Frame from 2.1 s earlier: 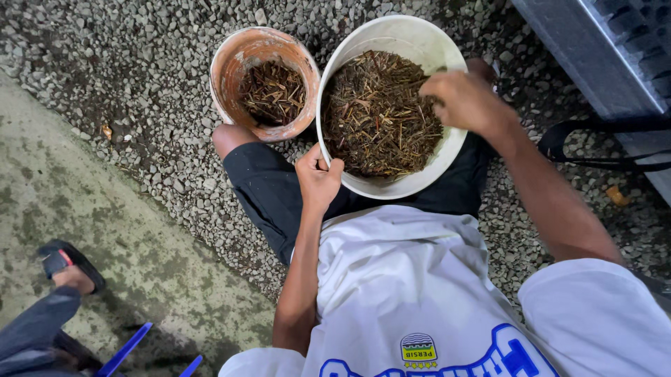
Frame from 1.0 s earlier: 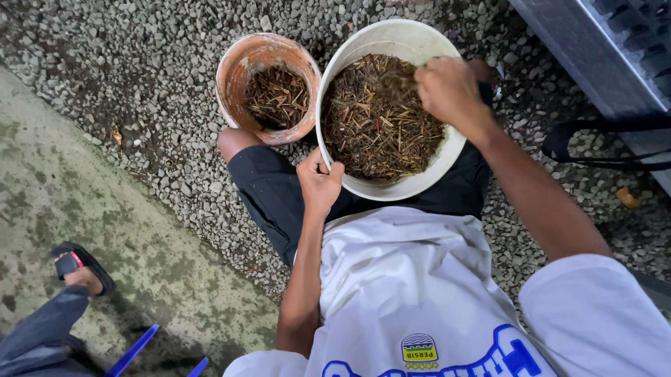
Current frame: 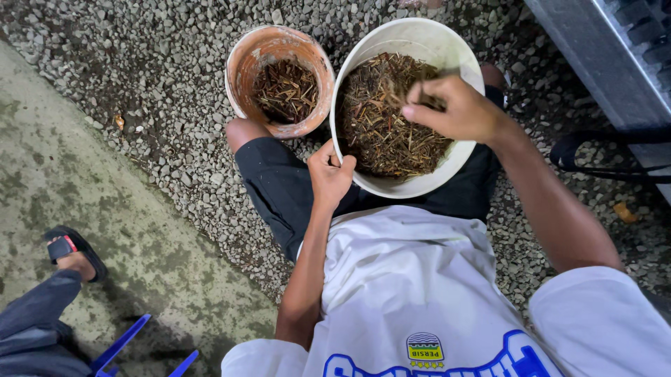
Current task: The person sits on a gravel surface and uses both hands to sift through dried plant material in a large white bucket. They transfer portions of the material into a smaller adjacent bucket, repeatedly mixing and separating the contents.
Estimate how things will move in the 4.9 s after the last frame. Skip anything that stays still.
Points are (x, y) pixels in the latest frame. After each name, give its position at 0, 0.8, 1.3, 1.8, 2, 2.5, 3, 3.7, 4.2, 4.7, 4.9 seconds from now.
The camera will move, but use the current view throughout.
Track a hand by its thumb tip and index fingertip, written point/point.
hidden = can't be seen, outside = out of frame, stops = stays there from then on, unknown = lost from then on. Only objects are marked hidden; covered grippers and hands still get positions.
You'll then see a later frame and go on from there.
handful of dried twigs: (425, 98) (418, 70) (405, 100) (399, 122) (397, 130) (393, 148) (424, 110) (425, 114) (424, 124) (424, 133) hidden
right hand: (404, 115)/(408, 120) (433, 42)/(392, 37) (401, 104)/(390, 85) (384, 133)/(380, 123) (388, 143)/(388, 139) (381, 149)/(386, 149) (423, 118)/(417, 99) (392, 114)/(391, 109) (386, 142)/(381, 146) (406, 136)/(407, 131) (365, 110)/(366, 102)

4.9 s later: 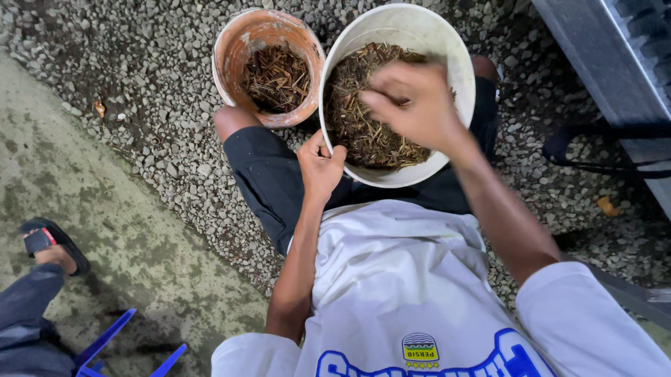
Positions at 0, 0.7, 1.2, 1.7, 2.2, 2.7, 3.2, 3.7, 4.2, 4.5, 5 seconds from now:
right hand: (362, 98)/(364, 89) (382, 100)/(377, 97) (406, 94)/(390, 80) (398, 89)/(396, 87) (392, 106)/(394, 105) (382, 85)/(376, 80) (390, 77)/(393, 81) (307, 21)/(300, 7) (376, 72)/(385, 46) (383, 131)/(382, 116) (377, 133)/(373, 71)

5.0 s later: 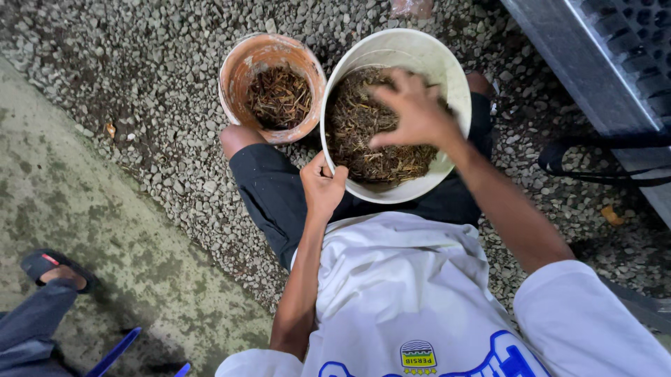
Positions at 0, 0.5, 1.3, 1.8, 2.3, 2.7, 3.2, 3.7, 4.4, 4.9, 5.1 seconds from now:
handful of dried twigs: hidden hidden hidden hidden (429, 72) (439, 77) (434, 78) (432, 78) (430, 78) (423, 86) (416, 85)
right hand: (374, 150)/(368, 93) (394, 123)/(391, 91) (416, 111)/(420, 80) (386, 99)/(357, 95) (399, 83)/(405, 79) (428, 78)/(414, 71) (410, 89)/(415, 88) (389, 107)/(394, 108) (426, 56)/(437, 78) (392, 97)/(408, 100) (398, 102)/(406, 94)

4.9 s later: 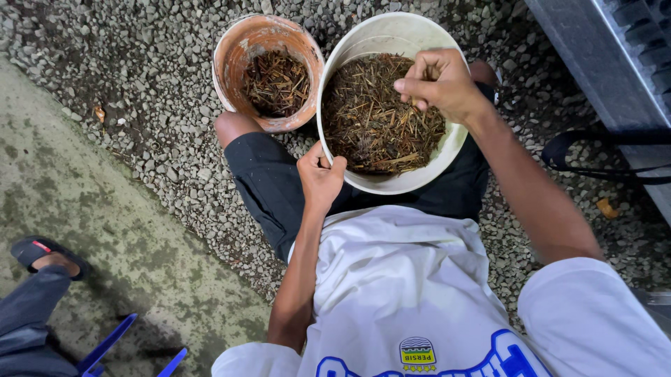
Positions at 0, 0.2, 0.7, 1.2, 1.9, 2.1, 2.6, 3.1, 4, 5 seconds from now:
handful of dried twigs: (431, 72) (424, 70) (433, 80) (443, 91) (405, 101) (408, 98) (415, 88) (425, 77) hidden hidden
right hand: (398, 83)/(414, 87) (403, 88)/(412, 81) (414, 114)/(408, 112) (452, 77)/(442, 84) (400, 107)/(396, 108) (403, 96)/(414, 96) (400, 111)/(393, 110) (410, 86)/(410, 86) (413, 150)/(396, 138) (438, 117)/(435, 121)

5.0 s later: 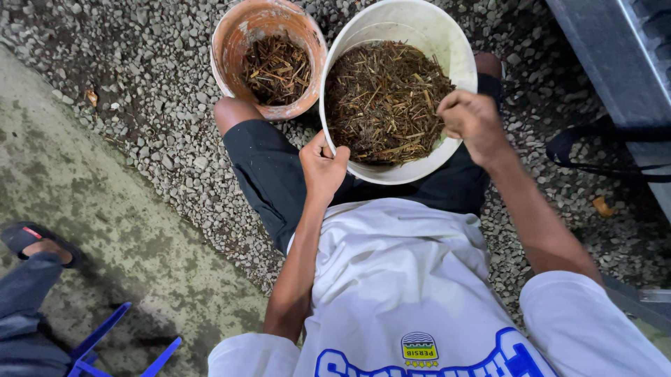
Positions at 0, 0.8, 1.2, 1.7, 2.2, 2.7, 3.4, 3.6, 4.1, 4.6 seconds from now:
large white bucket: (398, 91) (398, 92) (390, 97) (369, 98) (402, 80) (389, 66) (397, 96) (401, 101) (403, 98) (405, 96)
left hand: (342, 147)/(339, 152) (341, 146)/(338, 151) (334, 151)/(330, 158) (312, 151)/(314, 144) (329, 126)/(333, 124) (316, 108)/(314, 118) (327, 108)/(329, 104) (336, 129)/(337, 114) (338, 133)/(336, 130) (339, 133)/(340, 124)
right hand: (442, 111)/(438, 114) (388, 69)/(390, 86) (345, 10)/outside (452, 61)/(460, 80) (490, 8)/(506, 41) (478, 40)/(487, 67) (474, 77)/(479, 98) (445, 93)/(442, 84) (407, 113)/(396, 103) (418, 104)/(412, 96)

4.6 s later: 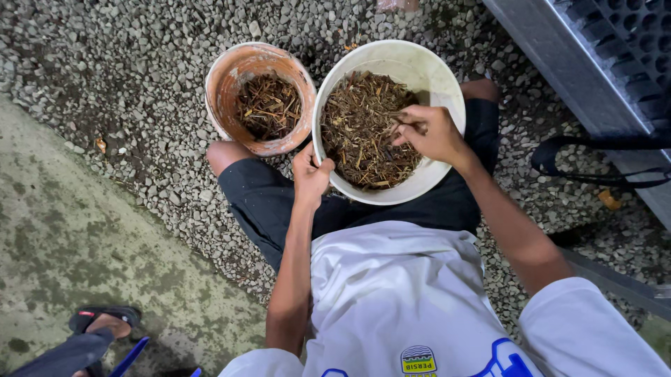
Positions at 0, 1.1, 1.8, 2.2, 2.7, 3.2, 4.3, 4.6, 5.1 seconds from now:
handful of dried twigs: (407, 123) hidden hidden (422, 150) (376, 160) (413, 140) (435, 149) (433, 145) (431, 139)
right hand: (402, 128)/(396, 122) (376, 138)/(381, 138) (379, 142)/(382, 142) (417, 145)/(413, 146) (367, 164)/(372, 159) (413, 126)/(409, 135) (421, 141)/(417, 142) (403, 127)/(401, 132) (411, 150)/(416, 149)

